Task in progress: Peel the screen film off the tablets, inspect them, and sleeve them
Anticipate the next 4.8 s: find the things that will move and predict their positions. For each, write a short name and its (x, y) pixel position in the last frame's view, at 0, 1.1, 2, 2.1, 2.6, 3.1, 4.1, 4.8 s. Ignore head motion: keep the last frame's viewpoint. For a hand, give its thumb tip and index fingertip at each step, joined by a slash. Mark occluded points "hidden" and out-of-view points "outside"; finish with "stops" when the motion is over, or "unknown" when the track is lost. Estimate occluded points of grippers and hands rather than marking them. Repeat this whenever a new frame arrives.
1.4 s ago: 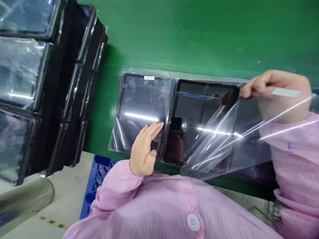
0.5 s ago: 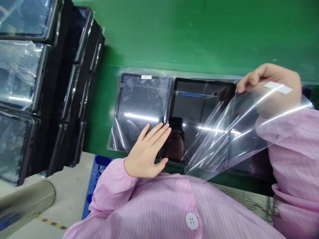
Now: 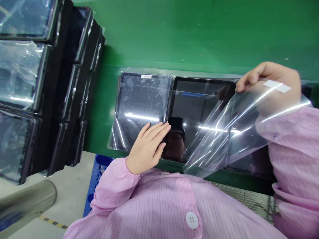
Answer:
clear screen film: (244, 128) (203, 121) stops
clear screen film: hidden (257, 141) (257, 141) (257, 141) (257, 141) (291, 138) (304, 144) (260, 133)
left hand: (163, 143)/(171, 127) (193, 187)/(219, 197) (229, 177)/(244, 153) (231, 177)/(251, 154) (224, 171)/(242, 143) (233, 160)/(224, 124) (219, 149)/(228, 125) (220, 157)/(236, 137)
right hand: (240, 86)/(251, 86) (231, 126)/(227, 102) (313, 120)/(311, 110) (298, 102)/(301, 93) (313, 93)/(309, 98) outside outside (318, 97)/outside

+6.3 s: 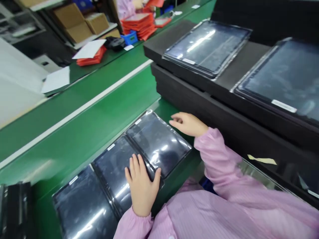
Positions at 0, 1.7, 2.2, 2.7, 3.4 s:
black tablet: (86, 209) outside (101, 198) (129, 171) (122, 179)
black tablet: (159, 141) (134, 165) hidden hidden hidden
clear screen film: (159, 140) (128, 169) hidden hidden hidden
left hand: (156, 168)/(139, 153) outside (98, 227)/(113, 207) (115, 209)/(104, 197) (100, 206)/(114, 189)
right hand: (168, 122)/(169, 122) (137, 160)/(139, 145) (119, 170)/(124, 161) (137, 159)/(141, 141) (138, 155)/(140, 143)

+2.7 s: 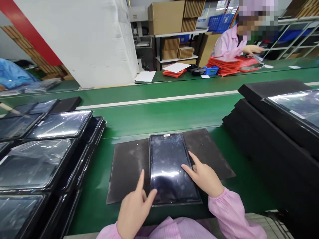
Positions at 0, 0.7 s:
left hand: (153, 187)/(143, 171) (155, 175)/(157, 171)

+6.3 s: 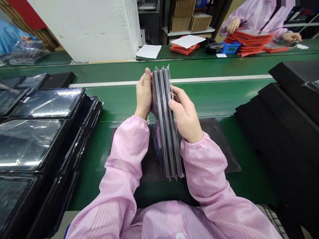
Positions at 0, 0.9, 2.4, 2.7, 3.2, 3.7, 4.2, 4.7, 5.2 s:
black tablet: (160, 123) (163, 123) (146, 120) (147, 118) (148, 118) (155, 122) (160, 125) (164, 133) (166, 139)
black tablet: (170, 121) (175, 122) (156, 120) (157, 117) (158, 117) (166, 121) (172, 124) (177, 132) (180, 139)
black tablet: (166, 122) (170, 122) (151, 120) (152, 117) (153, 117) (161, 121) (166, 124) (171, 133) (173, 139)
right hand: (169, 101)/(163, 87) (175, 100)/(167, 88) (155, 106)/(150, 95) (153, 109)/(148, 95) (154, 111)/(149, 96) (162, 120)/(155, 98) (169, 123)/(163, 98) (176, 122)/(173, 95) (181, 122)/(177, 94)

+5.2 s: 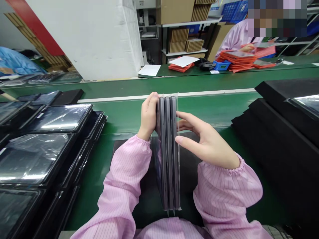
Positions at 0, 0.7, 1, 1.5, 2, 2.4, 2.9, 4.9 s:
black tablet: (162, 153) (162, 160) (164, 160) (164, 165) (167, 172) (163, 172) (156, 171) (156, 131)
black tablet: (175, 153) (175, 160) (177, 160) (179, 165) (183, 173) (178, 173) (170, 172) (170, 130)
black tablet: (169, 153) (169, 160) (170, 160) (172, 165) (175, 173) (171, 173) (163, 171) (163, 130)
left hand: (156, 91)/(162, 105) (156, 93)/(164, 105) (156, 91)/(165, 105) (156, 94)/(165, 107) (160, 98)/(167, 112) (159, 99)/(166, 111) (157, 98)/(164, 111) unknown
right hand: (175, 137)/(171, 112) (176, 131)/(169, 113) (179, 131)/(170, 113) (174, 140)/(169, 114) (172, 152)/(171, 116) (167, 151)/(170, 116) (166, 147)/(169, 112) (167, 168)/(171, 109)

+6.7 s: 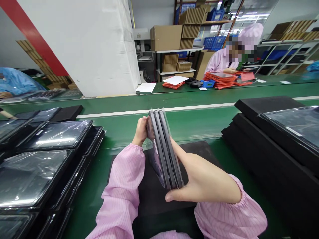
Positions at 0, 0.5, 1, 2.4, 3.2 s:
black tablet: (159, 151) (159, 157) (161, 162) (160, 144) (168, 141)
black tablet: (171, 149) (173, 155) (176, 161) (174, 143) (189, 137)
black tablet: (165, 150) (167, 156) (169, 162) (169, 143) (184, 138)
right hand: (167, 199)/(163, 132) (169, 212)/(164, 136) (167, 192)/(162, 142) (178, 142)/(166, 130) (191, 136)/(178, 130)

